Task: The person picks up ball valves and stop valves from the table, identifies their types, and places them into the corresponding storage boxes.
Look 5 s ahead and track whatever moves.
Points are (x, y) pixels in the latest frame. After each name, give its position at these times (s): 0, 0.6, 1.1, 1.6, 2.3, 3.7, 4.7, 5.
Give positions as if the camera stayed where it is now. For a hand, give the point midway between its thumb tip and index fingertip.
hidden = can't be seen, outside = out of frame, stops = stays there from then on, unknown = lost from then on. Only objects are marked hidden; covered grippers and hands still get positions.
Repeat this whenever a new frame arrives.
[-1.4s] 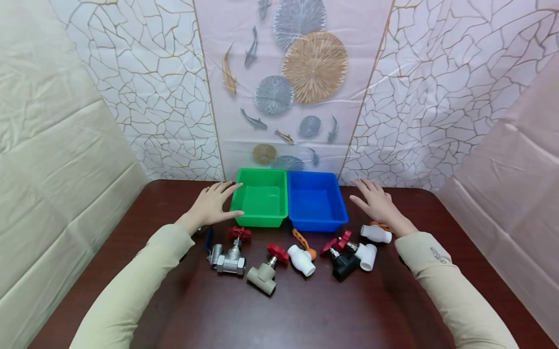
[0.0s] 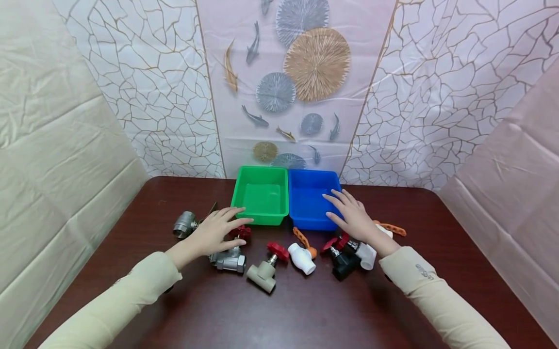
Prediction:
silver metal stop valve with red handwheel: (234, 254) (234, 254) (234, 254) (234, 254) (234, 254) (236, 247) (235, 223) (240, 202)
left hand: (255, 231) (253, 247) (254, 257) (250, 262) (252, 264) (252, 261) (249, 241) (254, 223)

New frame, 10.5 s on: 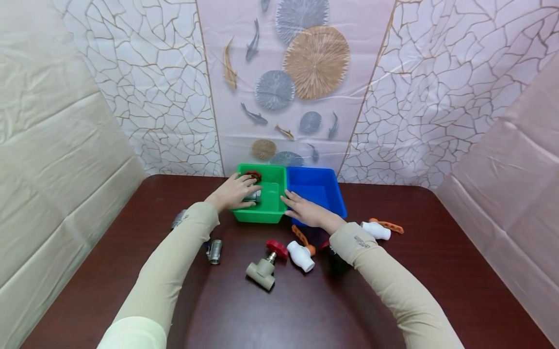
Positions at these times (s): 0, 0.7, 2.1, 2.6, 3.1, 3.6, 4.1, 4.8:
left hand: (264, 196) (261, 194) (252, 196) (253, 188) (243, 178) (237, 180) (240, 186) (238, 191)
right hand: (289, 205) (290, 205) (268, 241) (259, 262) (259, 268) (262, 270) (264, 273) (263, 275)

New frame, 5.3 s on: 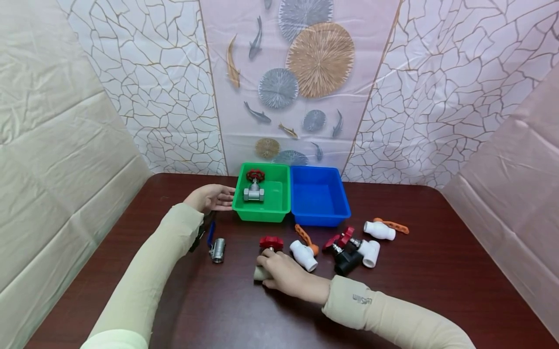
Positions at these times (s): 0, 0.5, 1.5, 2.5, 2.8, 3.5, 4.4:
beige plastic stop valve with red handwheel: (266, 267) (273, 256) (285, 213) (276, 186) (275, 182) (269, 179) (268, 184)
right hand: (267, 273) (274, 264) (285, 222) (275, 193) (274, 187) (269, 180) (269, 186)

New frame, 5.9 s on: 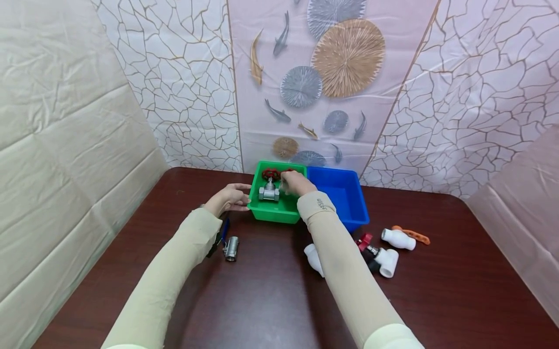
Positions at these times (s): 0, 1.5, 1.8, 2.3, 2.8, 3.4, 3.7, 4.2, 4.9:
right hand: (289, 190) (287, 188) (288, 190) (289, 190) (295, 184) (299, 183) (302, 185) (310, 186) (323, 187)

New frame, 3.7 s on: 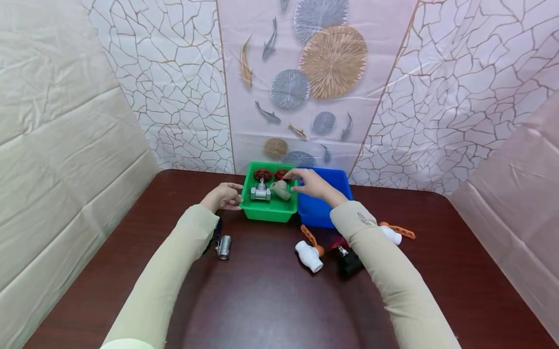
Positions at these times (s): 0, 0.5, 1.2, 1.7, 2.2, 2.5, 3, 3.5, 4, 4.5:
left hand: (248, 193) (249, 194) (249, 193) (246, 191) (266, 199) (283, 212) (329, 247) (355, 264) (370, 266) (372, 267)
right hand: (292, 184) (300, 184) (312, 185) (326, 193) (342, 199) (346, 202) (356, 204) (366, 202) (378, 200) (382, 199)

